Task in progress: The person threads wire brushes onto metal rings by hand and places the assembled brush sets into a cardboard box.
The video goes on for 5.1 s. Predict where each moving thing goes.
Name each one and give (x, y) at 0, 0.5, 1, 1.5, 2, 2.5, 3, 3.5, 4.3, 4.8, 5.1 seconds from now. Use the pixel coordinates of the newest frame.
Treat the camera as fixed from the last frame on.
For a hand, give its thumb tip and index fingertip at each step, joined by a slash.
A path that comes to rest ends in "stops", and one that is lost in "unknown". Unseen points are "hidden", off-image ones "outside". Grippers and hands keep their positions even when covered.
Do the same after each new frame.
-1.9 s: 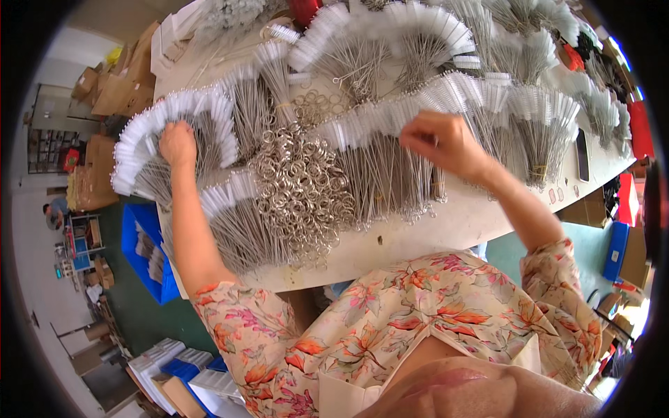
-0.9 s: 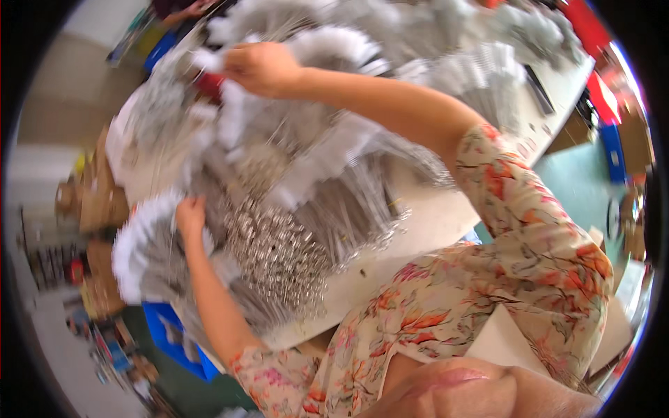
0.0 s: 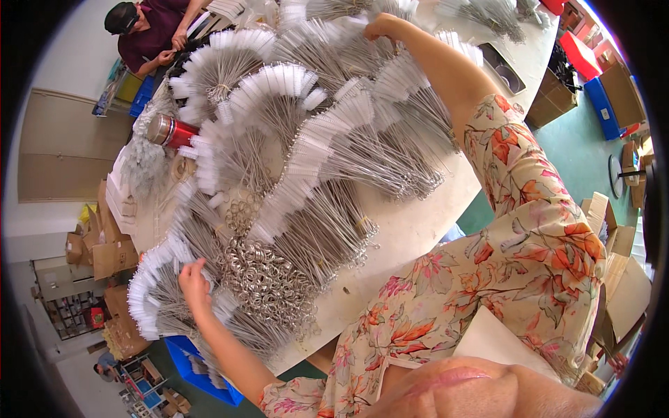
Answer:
bunch of large white wire brushes: (363, 25) (319, 4) (311, 18) (240, 209) (372, 266) (401, 255) (396, 237) (350, 273) (362, 281) (332, 315) (323, 314)
metal ring: hidden hidden hidden hidden hidden hidden hidden (289, 283) (317, 304) (314, 309) (308, 309)
left hand: (201, 261)/(204, 266) (233, 329)/(236, 319) (254, 327)/(260, 320) (280, 245)/(275, 241) (362, 267)/(354, 266) (378, 283)/(372, 277) (304, 274)/(296, 271) (282, 295)/(283, 292) (309, 323)/(306, 312) (315, 331)/(296, 324) (308, 327)/(291, 322)
right hand: (368, 40)/(377, 37) (324, 5)/(324, 8) (315, 27)/(323, 22) (262, 258)/(256, 250) (337, 226)/(329, 241) (397, 258)/(392, 257) (384, 255)/(389, 250) (339, 289)/(338, 287) (333, 327)/(327, 326) (325, 337)/(319, 333) (310, 330)/(310, 326)

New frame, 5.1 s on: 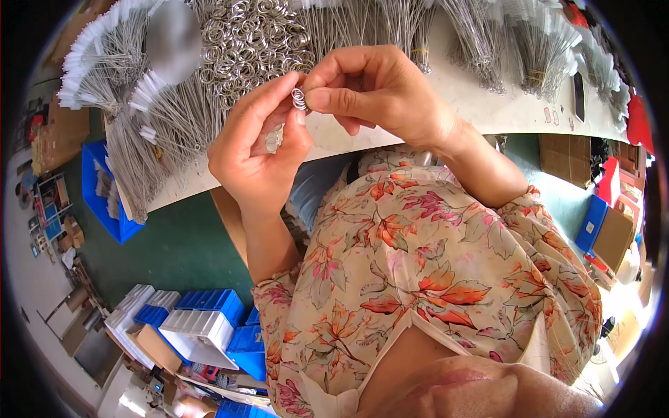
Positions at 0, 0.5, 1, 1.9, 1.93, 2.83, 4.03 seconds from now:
bunch of large white wire brushes: (326, 108) (326, 122) (423, 98) (399, 94) (399, 94) (399, 94) hidden
metal ring: (298, 99) (293, 113) (315, 112) (353, 112) (353, 112) (353, 112) hidden
bunch of thin white wire brushes: hidden hidden hidden outside outside outside (406, 37)
left hand: (296, 109)/(284, 76) (282, 119)/(285, 90) (127, 150)/(122, 156) (146, 133)/(150, 142) (154, 131)/(157, 141) (143, 94)/(145, 80) (444, 40)/(435, 30)
right hand: (314, 98)/(308, 103) (315, 124)/(309, 126) (378, 123)/(373, 119) outside/(337, 2) outside outside/(485, 0) (466, 49)/(448, 16)

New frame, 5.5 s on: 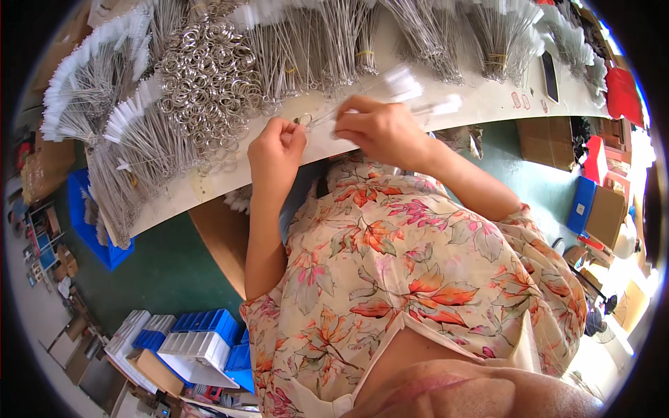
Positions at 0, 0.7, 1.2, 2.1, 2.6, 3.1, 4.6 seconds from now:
bunch of large white wire brushes: (366, 96) (344, 113) (310, 129) (287, 122) (281, 121) (280, 124) (193, 237)
metal ring: (303, 122) (286, 130) (269, 107) (249, 98) (236, 108) (221, 119) (155, 225)
bunch of thin white wire brushes: (418, 111) (403, 114) (314, 98) (285, 102) (273, 104) (288, 120) (197, 222)
left hand: (300, 128)/(295, 136) (278, 137)/(285, 114) (267, 126)/(243, 82) (244, 104)/(245, 70) (235, 122)/(218, 80) (232, 119)/(213, 81) (152, 206)/(160, 192)
right hand: (350, 134)/(346, 130) (329, 137)/(325, 133) (314, 91)/(303, 96) (284, 98)/(278, 89) (266, 97)/(259, 93) (261, 111)/(258, 116) (234, 164)/(232, 157)

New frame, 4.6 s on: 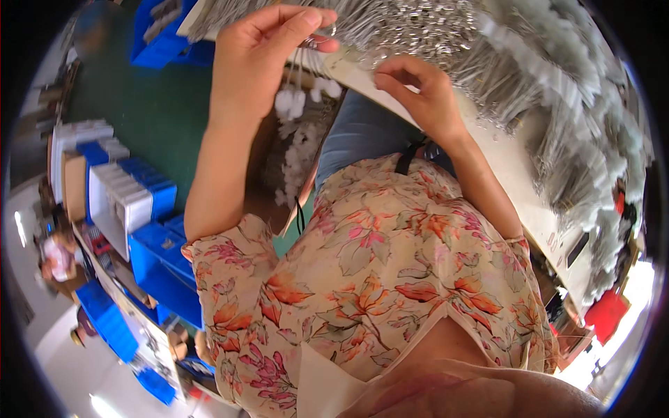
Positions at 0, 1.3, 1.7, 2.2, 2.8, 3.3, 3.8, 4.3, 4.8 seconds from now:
bunch of large white wire brushes: hidden hidden (561, 12) (590, 69) (604, 117) (610, 132) (621, 135) (596, 55) (492, 169)
left hand: (309, 20)/(322, 23) outside unknown
right hand: (379, 78)/(380, 72) (483, 80)/(480, 74) (553, 11)/(552, 21) unknown

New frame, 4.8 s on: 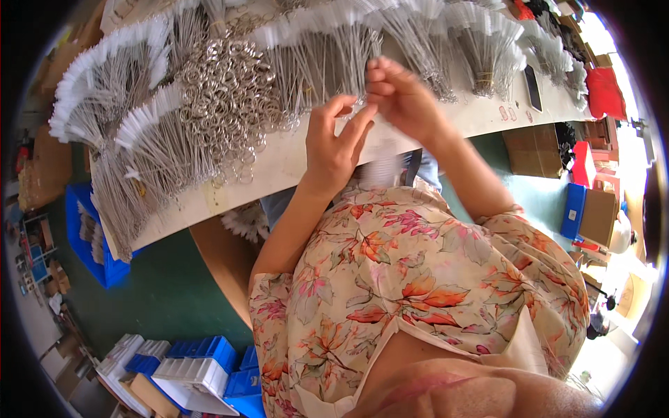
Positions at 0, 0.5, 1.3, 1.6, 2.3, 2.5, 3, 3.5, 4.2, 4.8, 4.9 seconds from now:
bunch of large white wire brushes: (378, 136) (367, 169) (334, 120) (300, 126) (280, 126) (276, 130) (284, 146) (389, 122) (386, 130) stops
metal ring: hidden hidden (246, 109) (274, 123) (259, 128) (256, 129) (254, 140) (291, 141) (341, 144) stops
left hand: (364, 123)/(366, 106) (347, 160)/(347, 151) (247, 101)/(248, 103) (270, 112)/(271, 108) (260, 138)/(242, 109) (254, 139)/(240, 110) (251, 148)/(246, 120) (119, 187)/(114, 194) (123, 189)/(123, 197) (155, 169)/(155, 179) (150, 174)/(151, 183)
right hand: (381, 66)/(369, 75) (365, 156)/(364, 156) (331, 113)/(326, 115) (295, 121)/(289, 122) (276, 113)/(266, 127) (270, 120)/(262, 129) (279, 146)/(275, 146) (358, 134)/(354, 130) (298, 48)/(307, 46) (410, 30)/(415, 26) (406, 29)/(408, 26)

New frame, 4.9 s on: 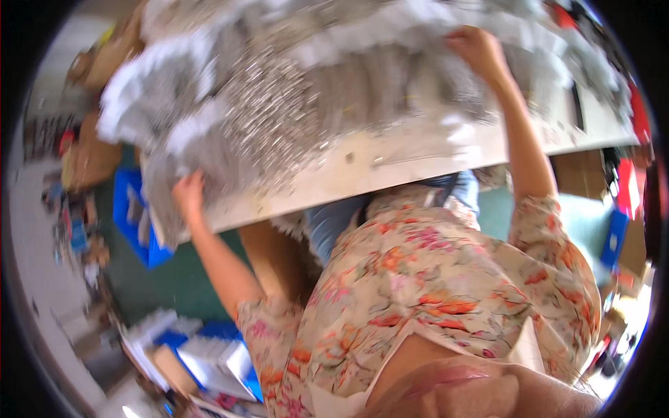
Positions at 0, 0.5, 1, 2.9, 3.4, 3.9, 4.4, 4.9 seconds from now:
bunch of large white wire brushes: (429, 146) (429, 146) (429, 146) (429, 146) (416, 129) (369, 157) (360, 145) (361, 147)
metal ring: (378, 162) (378, 162) (378, 162) hidden (361, 147) (347, 148) (342, 131) (337, 132)
bunch of thin white wire brushes: (450, 39) (535, 24) (554, 68) (423, 172) (443, 150) (378, 162) (357, 129) (358, 131)
left hand: (199, 169)/(200, 176) (176, 174)/(179, 180) (182, 167)/(187, 157) (410, 174)/(399, 151) (363, 149)/(358, 151) (342, 149)/(347, 129) (334, 137)/(330, 108) (328, 122)/(330, 107)
right hand: (450, 41)/(453, 37) (532, 33)/(528, 34) (553, 75)/(557, 78) (420, 162)/(418, 170) (396, 161)/(392, 160) (370, 155)/(367, 163) (352, 123)/(350, 126) (359, 127)/(352, 129)

